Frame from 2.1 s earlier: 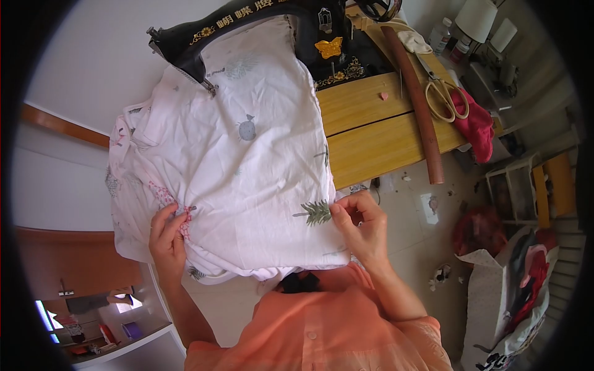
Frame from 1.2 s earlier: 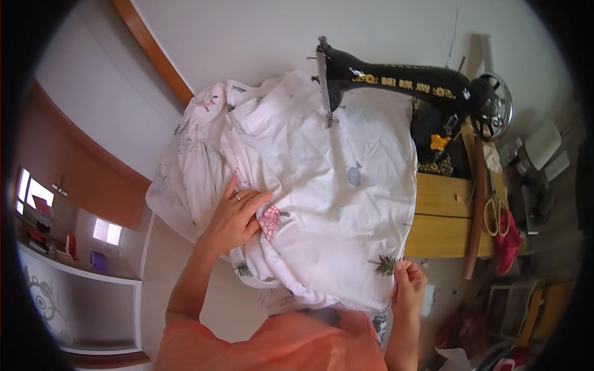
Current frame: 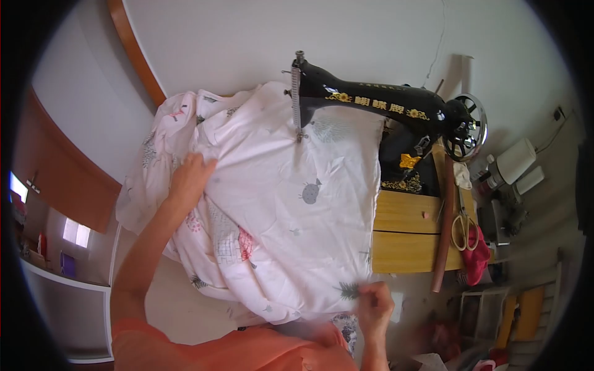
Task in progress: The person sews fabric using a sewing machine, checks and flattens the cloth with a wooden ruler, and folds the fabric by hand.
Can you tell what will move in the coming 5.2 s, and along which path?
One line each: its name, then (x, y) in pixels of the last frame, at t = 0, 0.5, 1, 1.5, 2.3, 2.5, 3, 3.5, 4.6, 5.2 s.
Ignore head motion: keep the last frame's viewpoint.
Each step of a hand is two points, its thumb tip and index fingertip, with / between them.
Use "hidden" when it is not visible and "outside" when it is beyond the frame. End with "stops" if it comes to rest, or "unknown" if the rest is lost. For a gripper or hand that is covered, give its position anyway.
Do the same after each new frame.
brown wooden ruler: (447, 223) (447, 223) (447, 223) (447, 223) (447, 223) (447, 223) (447, 223) (447, 223) (471, 231) (351, 196)
left hand: (202, 176)/(212, 163) (288, 162)/(288, 145) (311, 178)/(298, 152) (297, 157)/(288, 135) (306, 169)/(296, 145) (307, 171)/(300, 145) (309, 175)/(307, 150) (307, 175)/(307, 150) (305, 176)/(304, 152) (282, 194)/(277, 161)
right hand: (368, 289)/(366, 289) (394, 183)/(391, 180) (364, 150)/(371, 148) (313, 145)/(315, 132) (338, 171)/(348, 151) (326, 157)/(331, 141) (331, 78)/(315, 73) (321, 129)/(322, 126) (470, 215)/(472, 209) (365, 196)/(359, 190)

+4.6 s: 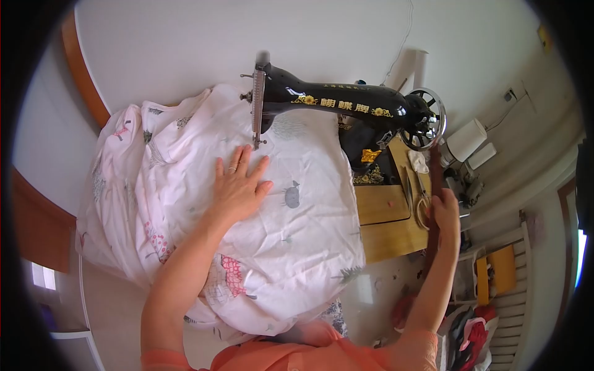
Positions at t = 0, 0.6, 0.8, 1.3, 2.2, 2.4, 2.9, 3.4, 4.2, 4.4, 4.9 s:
brown wooden ruler: (436, 211) (321, 199) (322, 194) (327, 191) (321, 190) (322, 190) (324, 190) (336, 187) (419, 197) (418, 196) (420, 203)
left hand: (268, 183)/(263, 158) (250, 207)/(239, 173) (248, 210)/(241, 181) (245, 202)/(243, 192) (251, 202)/(252, 191) (250, 202)/(251, 192) (250, 201)/(251, 190) (249, 203)/(254, 191) (254, 204)/(255, 193) (257, 204)/(255, 191) (259, 204)/(255, 190)
right hand: (433, 197)/(434, 192) (336, 197)/(329, 192) (338, 190)/(332, 180) (378, 199)/(377, 189) (382, 198)/(380, 189) (382, 198)/(379, 188) (385, 204)/(378, 188) (393, 205)/(398, 198) (420, 238)/(430, 224) (422, 223)/(428, 215) (260, 130)/(269, 119)

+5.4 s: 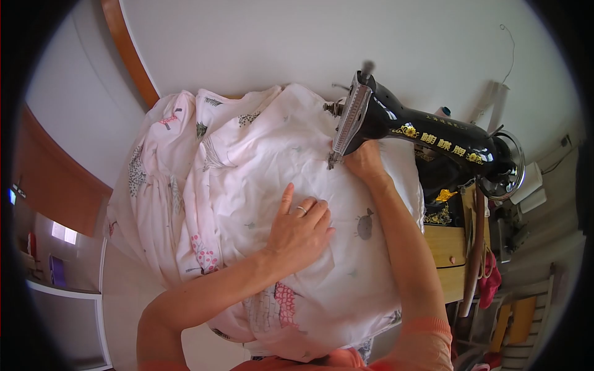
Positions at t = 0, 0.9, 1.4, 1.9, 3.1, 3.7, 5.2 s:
white and pink patterned fabric: (269, 218) (264, 219) (265, 215) (267, 217) (268, 208) (269, 214) (253, 217)
left hand: (329, 232)/(326, 214) (328, 215)/(329, 200) (327, 201)/(329, 192) (328, 198)/(328, 190) (223, 325)/(228, 326) (240, 302)/(243, 299) (157, 150)/(158, 149)
right hand: (334, 142)/(342, 129) (337, 133)/(339, 126) (338, 129)/(339, 116) (388, 178)/(387, 173) (398, 353)/(406, 349) (361, 359)/(356, 354) (349, 230)/(357, 204)

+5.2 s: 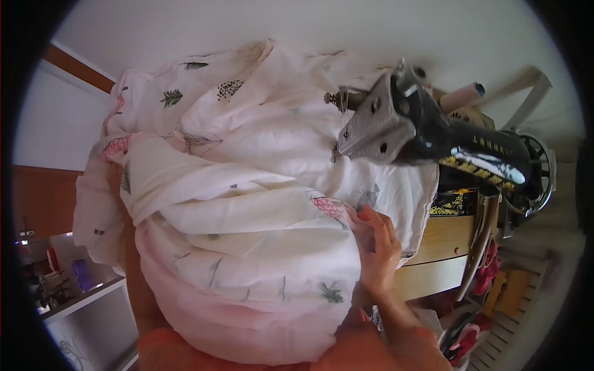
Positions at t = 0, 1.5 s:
white and pink patterned fabric: (251, 195) (186, 279)
left hand: (129, 165)/(130, 160) (120, 328)/(123, 320)
right hand: (354, 233)/(364, 210) (321, 337)/(300, 317)

